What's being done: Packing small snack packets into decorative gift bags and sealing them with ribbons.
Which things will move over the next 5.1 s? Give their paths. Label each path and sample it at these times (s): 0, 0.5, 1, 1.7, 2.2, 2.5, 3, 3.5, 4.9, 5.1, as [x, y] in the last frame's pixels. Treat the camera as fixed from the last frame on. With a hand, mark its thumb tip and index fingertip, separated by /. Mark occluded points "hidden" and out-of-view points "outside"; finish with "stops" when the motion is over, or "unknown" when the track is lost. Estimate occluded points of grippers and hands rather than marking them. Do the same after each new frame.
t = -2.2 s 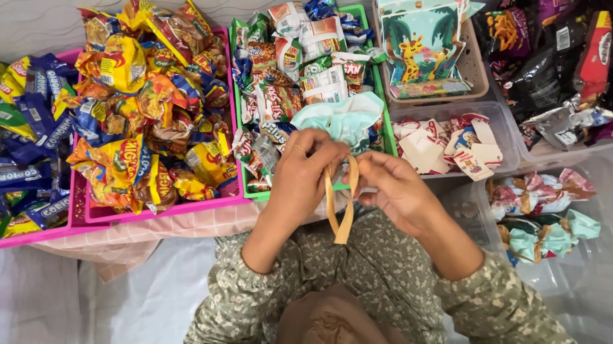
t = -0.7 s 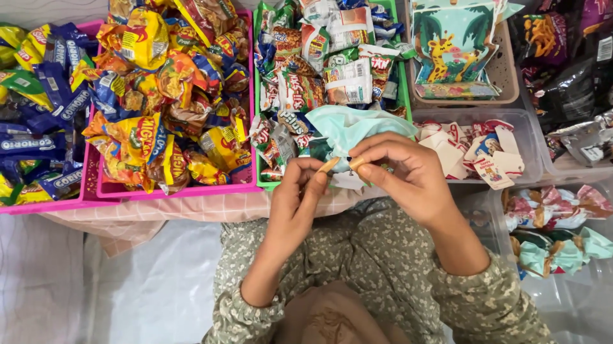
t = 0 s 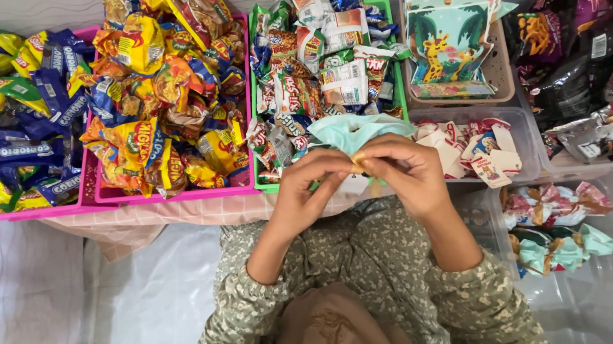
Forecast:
mint giraffe gift bag with gold ribbon and white tag: [356, 139] [356, 136] [353, 136] [350, 142] [350, 147] [345, 146] [345, 137] [345, 135] [349, 135] [352, 133]
left hand: [347, 172]/[354, 169] [348, 165]/[340, 160] [342, 162]/[348, 160] [337, 166]/[343, 169] [318, 137]/[306, 129] [300, 129]/[276, 129] [345, 156]/[315, 119] [354, 141]/[328, 114] [345, 143]/[324, 115] [349, 143]/[326, 114]
right hand: [362, 161]/[360, 159] [353, 172]/[348, 157] [357, 148]/[357, 146] [345, 168]/[351, 166] [373, 150]/[378, 162] [382, 156]/[386, 165] [365, 164]/[394, 144] [346, 155]/[347, 150] [374, 155]/[392, 137] [346, 157]/[363, 150]

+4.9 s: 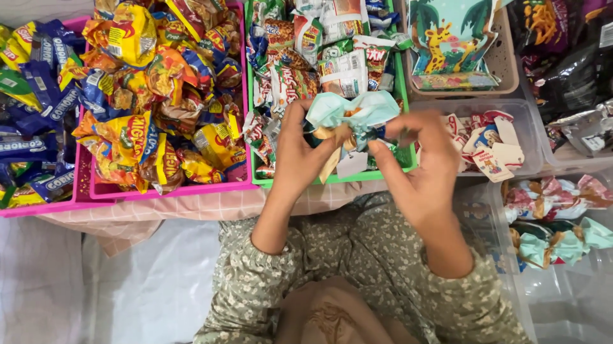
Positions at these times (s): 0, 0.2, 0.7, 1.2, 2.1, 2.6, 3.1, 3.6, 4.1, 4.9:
mint giraffe gift bag with gold ribbon and white tag: [349, 126] [352, 125] [348, 122] [340, 126] [363, 119] [425, 155] outside [603, 304] [592, 313] outside
left hand: [345, 134]/[322, 107] [349, 135]/[325, 105] [330, 133]/[314, 134] [309, 119]/[311, 135] [361, 188]/[331, 111] [396, 224]/[376, 139] [363, 180]/[364, 150] [344, 180]/[345, 169] [341, 174]/[337, 168] [347, 174]/[347, 166]
right hand: [374, 146]/[393, 127] [346, 149]/[363, 141] [356, 140]/[359, 145] [363, 139]/[365, 147] [354, 178]/[380, 118] [408, 212]/[439, 149] outside [571, 310]/[609, 318] [560, 317]/[576, 311] [576, 261]/[568, 266]

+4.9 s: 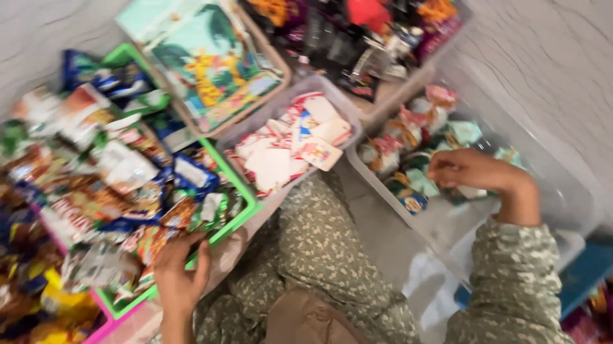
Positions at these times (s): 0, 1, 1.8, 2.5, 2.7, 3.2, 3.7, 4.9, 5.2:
mint giraffe gift bag with gold ribbon: [199, 62] [219, 42] outside [190, 202] [201, 278] [154, 308] [204, 299] [186, 174] [186, 176]
left hand: [205, 246]/[202, 237] [189, 244]/[186, 231] [184, 241]/[182, 227] [164, 250]/[156, 232] [159, 302]/[154, 283] [127, 318]/[110, 298] outside [135, 226]/[136, 225] [135, 229]/[136, 230]
right hand: [434, 177]/[435, 183] outside outside [154, 289]/[127, 300] [164, 262]/[121, 273] [166, 291]/[121, 304] [241, 247]/[223, 259] [383, 9]/outside [381, 24]/outside

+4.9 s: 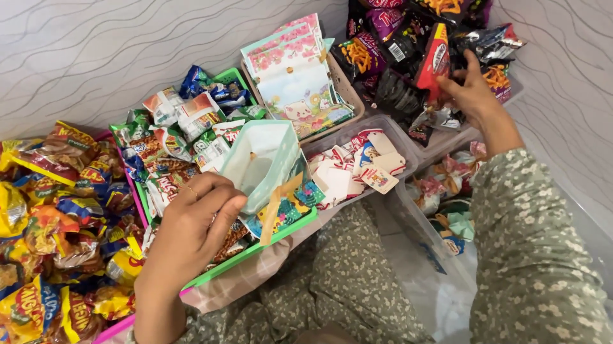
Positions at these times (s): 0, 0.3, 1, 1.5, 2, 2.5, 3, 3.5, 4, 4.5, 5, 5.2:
mint giraffe gift bag with gold ribbon: [270, 177] [270, 178] [234, 178] [223, 211] [212, 215] [160, 180] [191, 186] [186, 188] [179, 213] [146, 237] [168, 239] [176, 243]
red Koko Krunch packet: [434, 63] [435, 70] [405, 54] [224, 135] [231, 183] [231, 165] [235, 156] hidden hidden hidden hidden [192, 243]
small blue Pilus snack packet: [253, 174] [253, 174] [253, 174] [253, 174] [253, 174] [253, 174] [253, 174] [253, 174] [253, 174] [253, 174] [228, 169] [217, 167]
left hand: [242, 204]/[240, 204] [242, 205]/[239, 208] [208, 196]/[203, 167] [187, 214]/[195, 188] [187, 205]/[192, 182] [214, 215]/[181, 197] [257, 215]/[258, 235] [235, 207]/[258, 223] [150, 217]/[146, 199] [66, 254]/[72, 228] [110, 246]/[117, 214] [130, 257]/[137, 220]
right hand: [439, 80]/[467, 52] [437, 90]/[461, 36] [426, 68]/[417, 40] [246, 156]/[234, 118] [242, 187]/[228, 172] [216, 186]/[231, 154] [219, 179]/[223, 149] [255, 241]/[220, 195] [226, 207]/[217, 201] [204, 159]/[190, 154] [237, 174]/[231, 154] [239, 174]/[218, 168]

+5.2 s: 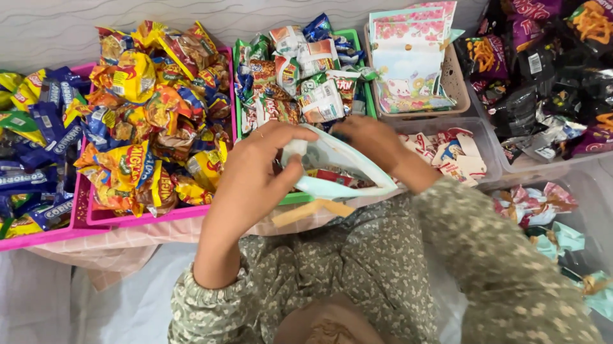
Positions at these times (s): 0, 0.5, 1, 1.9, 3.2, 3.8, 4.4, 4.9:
mint giraffe gift bag with gold ribbon: [335, 170] [331, 193] [333, 182] [340, 171] [82, 202] [69, 188] [124, 202] [133, 206]
red Koko Krunch packet: [333, 178] [333, 190] hidden hidden [85, 193] [85, 186] hidden hidden
small blue Pilus snack packet: [335, 127] [337, 160] [328, 181] hidden hidden hidden hidden hidden
brown, red and yellow snack packet: hidden hidden hidden hidden hidden [141, 71] [136, 196] [134, 195]
left hand: [295, 165]/[313, 137] [312, 168]/[328, 148] [309, 184]/[326, 145] [323, 176]/[337, 138] [8, 222]/[11, 176] [12, 206]/[5, 161] [115, 216]/[110, 168] [115, 225]/[105, 176]
right hand: [350, 142]/[334, 128] [361, 170]/[346, 143] [357, 199]/[352, 181] [348, 178]/[354, 179] [210, 175]/[211, 176] [152, 63]/[146, 54] [165, 189]/[153, 175] [173, 193]/[120, 167]

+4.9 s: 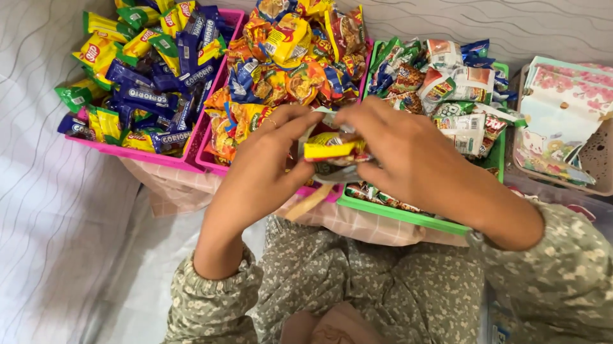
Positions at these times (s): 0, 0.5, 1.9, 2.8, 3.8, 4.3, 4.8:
mint giraffe gift bag with gold ribbon: [330, 158] [329, 146] [328, 125] [50, 92] [92, 125] [96, 126] [82, 123]
brown, red and yellow snack packet: [335, 148] [327, 148] [319, 125] [39, 73] [78, 123] hidden hidden
dark blue Goriorio packet: hidden hidden hidden hidden [165, 50] [111, 137] [116, 138]
left hand: [308, 168]/[319, 120] [321, 169]/[334, 126] [307, 136]/[315, 95] outside [64, 156]/[51, 117] [75, 158]/[65, 119] [77, 158]/[68, 119]
right hand: [367, 162]/[342, 118] [347, 152]/[347, 146] [355, 152]/[333, 141] [208, 108]/[196, 106] [168, 55]/[162, 37] [135, 140]/[137, 130] [134, 137]/[143, 141]

